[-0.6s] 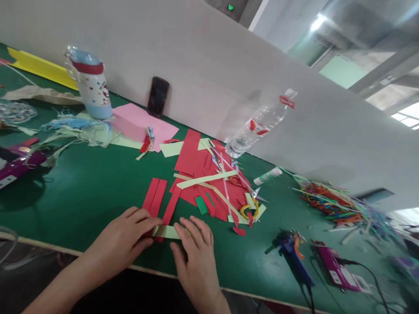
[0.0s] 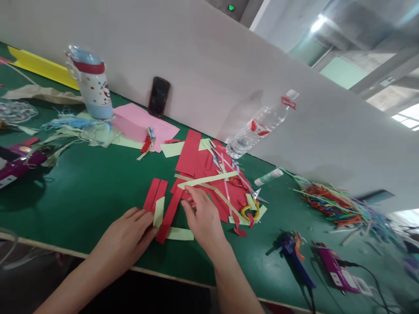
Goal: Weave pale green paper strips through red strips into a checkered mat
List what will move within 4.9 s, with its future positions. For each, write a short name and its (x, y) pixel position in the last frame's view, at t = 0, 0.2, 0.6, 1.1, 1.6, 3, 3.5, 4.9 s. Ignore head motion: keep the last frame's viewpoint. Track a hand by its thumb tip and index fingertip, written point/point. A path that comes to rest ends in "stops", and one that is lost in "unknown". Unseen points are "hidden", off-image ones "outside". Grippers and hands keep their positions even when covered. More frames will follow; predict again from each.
folded pale green paper strip: (174, 234) (174, 234) (174, 233) (175, 233) (163, 229) (171, 233) (174, 234) (165, 214)
folded red paper strip: (170, 215) (169, 216) (170, 219) (169, 217) (164, 219) (165, 214) (171, 212) (176, 257)
folded red paper strip: (160, 193) (159, 193) (159, 194) (158, 194) (158, 200) (159, 196) (159, 199) (152, 198)
left hand: (155, 225)/(152, 232) (156, 225)/(150, 233) (155, 223)/(149, 233) (153, 223)/(151, 232) (154, 242)/(162, 238) (160, 235)/(161, 217) (157, 232)/(161, 225) (155, 236)/(166, 229)
right hand: (183, 200)/(181, 186) (177, 197)/(180, 186) (177, 198)/(177, 189) (179, 203)/(177, 201) (172, 233)/(167, 230) (173, 208)/(169, 196) (188, 238)/(188, 226) (168, 204)/(166, 194)

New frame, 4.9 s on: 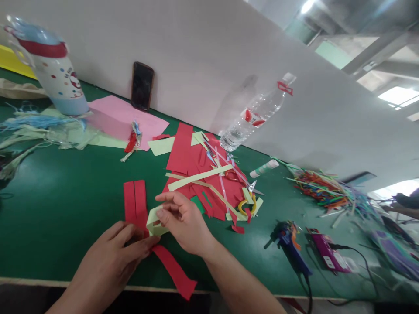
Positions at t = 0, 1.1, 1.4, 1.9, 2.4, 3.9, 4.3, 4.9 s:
folded pale green paper strip: (156, 222) (144, 222) (143, 222) (150, 226) (152, 229) (149, 225) (146, 220) (147, 207)
folded red paper strip: (172, 265) (160, 224) (159, 223) (166, 228) (170, 226) (172, 224) (168, 226) (162, 221)
folded red paper strip: (141, 204) (137, 198) (137, 198) (136, 198) (137, 198) (137, 198) (136, 194) (136, 202)
folded red paper strip: (130, 203) (124, 195) (124, 195) (123, 195) (124, 196) (124, 196) (124, 202) (123, 204)
left hand: (146, 247)/(159, 236) (146, 246)/(155, 227) (151, 251)/(156, 226) (152, 248)/(155, 230) (152, 248)/(155, 230) (152, 247)/(156, 230) (151, 248)/(156, 226) (150, 247)/(154, 215)
right hand: (157, 212)/(155, 200) (174, 236)/(167, 228) (165, 235)/(161, 226) (165, 258)/(166, 238) (173, 253)/(169, 234) (163, 259)/(166, 230) (161, 246)/(161, 231) (163, 248)/(158, 227)

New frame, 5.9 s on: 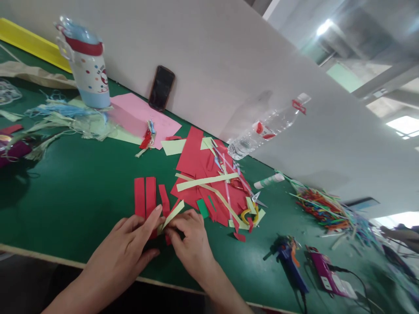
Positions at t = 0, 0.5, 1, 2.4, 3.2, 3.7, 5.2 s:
folded pale green paper strip: (172, 215) (175, 223) (164, 227) (172, 223) (167, 225) stops
folded red paper strip: (166, 209) (170, 243) (172, 213) (161, 210) (174, 208) (178, 208) (192, 208)
left hand: (153, 239)/(161, 208) (150, 239)/(167, 210) (155, 238)/(153, 204) (147, 236)/(158, 228) (154, 231)/(163, 227) (156, 227)/(160, 226) (154, 224)/(150, 231)
right hand: (170, 228)/(166, 234) (179, 242)/(168, 246) (183, 223)/(179, 217) (163, 244)/(163, 230) (179, 232)/(175, 232) (176, 237)/(175, 226) (204, 231)/(200, 230)

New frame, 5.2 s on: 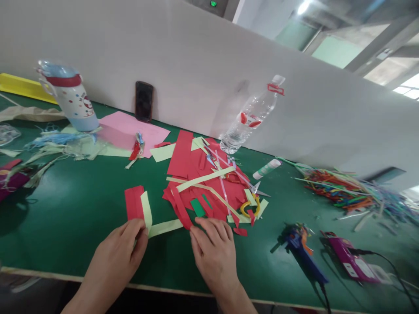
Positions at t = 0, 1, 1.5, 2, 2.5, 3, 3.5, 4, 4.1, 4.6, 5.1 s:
folded pale green paper strip: (158, 229) (160, 224) (160, 226) (166, 222) (161, 222) (163, 223) (158, 226) (156, 230) stops
folded red paper strip: (181, 208) (184, 206) (177, 207) (156, 213) (149, 206) (150, 206) (151, 208) (151, 201) (150, 198) (150, 205) (152, 205)
folded red paper strip: (131, 204) (130, 205) (130, 205) (130, 205) (129, 206) (131, 204) (129, 205) (129, 196) (129, 195) (126, 198) (130, 202)
left hand: (144, 229)/(142, 237) (146, 230)/(146, 236) (147, 228)/(147, 235) (145, 230)/(147, 237) (145, 235)/(151, 231) (138, 238)/(154, 223) (139, 236)/(155, 226) (143, 221)/(160, 216) (140, 222)/(159, 215) (127, 229)/(150, 218) (143, 257)/(151, 232)
right hand: (195, 229)/(191, 229) (200, 225)/(196, 221) (194, 228)/(188, 226) (162, 243)/(156, 240) (157, 241)/(156, 235) (161, 233)/(157, 234) (164, 240)/(160, 228) (164, 243)/(161, 231) (164, 243)/(161, 231) (165, 242)/(160, 231) (164, 247)/(160, 233)

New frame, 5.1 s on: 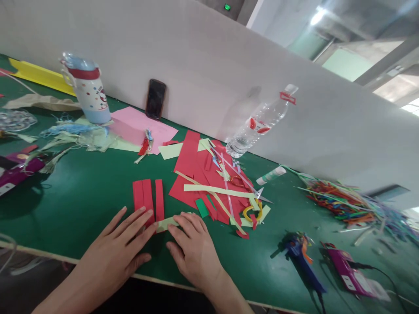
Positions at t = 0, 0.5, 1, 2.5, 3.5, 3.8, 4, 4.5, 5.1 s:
folded pale green paper strip: (164, 225) (163, 232) (163, 232) (163, 247) (153, 242) (155, 243) (154, 242) (150, 239) (148, 238)
folded red paper strip: (159, 201) (163, 204) (165, 201) (159, 213) (150, 208) (150, 208) (150, 208) (153, 195) (154, 192)
folded red paper strip: (148, 197) (155, 203) (157, 200) (152, 209) (141, 207) (141, 207) (141, 207) (139, 210) (138, 212)
folded red paper strip: (138, 196) (148, 198) (150, 196) (145, 203) (133, 202) (133, 202) (133, 202) (133, 200) (134, 198)
left hand: (148, 250)/(157, 227) (158, 267)/(161, 232) (158, 270)/(164, 232) (144, 281)/(159, 247) (140, 283)/(149, 242) (141, 280)/(150, 242) (142, 280)/(149, 241) (133, 281)/(143, 244) (128, 282)/(139, 245)
right hand: (169, 242)/(166, 229) (177, 224)/(162, 217) (176, 225)/(159, 216) (163, 224)/(153, 215) (179, 190)/(182, 178) (187, 189)/(191, 174) (174, 195)/(175, 176) (144, 218)/(134, 206) (143, 218)/(134, 205)

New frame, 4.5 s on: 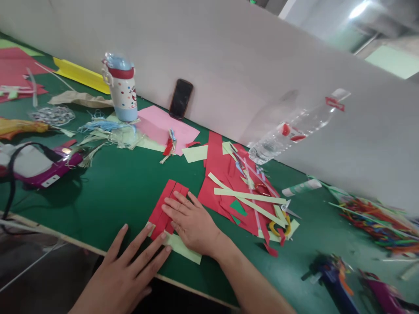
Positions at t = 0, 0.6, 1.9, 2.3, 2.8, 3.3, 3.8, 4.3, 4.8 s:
folded pale green paper strip: (177, 245) (176, 243) (167, 237) (168, 235) (177, 244) (177, 243) (177, 240) (178, 242) (183, 236)
folded red paper strip: (179, 199) (180, 196) (180, 197) (181, 197) (178, 211) (179, 210) (179, 210) (179, 210) (184, 211)
folded red paper strip: (166, 213) (165, 216) (166, 215) (166, 213) (170, 211) (170, 206) (169, 204) (170, 205) (175, 208)
left hand: (161, 285)/(171, 249) (158, 287)/(168, 250) (158, 292)/(166, 248) (138, 262)/(151, 238) (156, 259)/(164, 244) (165, 242)/(169, 232) (164, 240)/(168, 230) (166, 242)/(166, 235) (164, 235)/(165, 234)
right hand: (172, 222)/(161, 208) (171, 222)/(161, 207) (160, 242)/(156, 213) (159, 243)/(155, 214) (180, 227)/(173, 212) (183, 252)/(186, 236) (186, 247)/(190, 244) (191, 246)/(185, 229) (191, 231)/(189, 215)

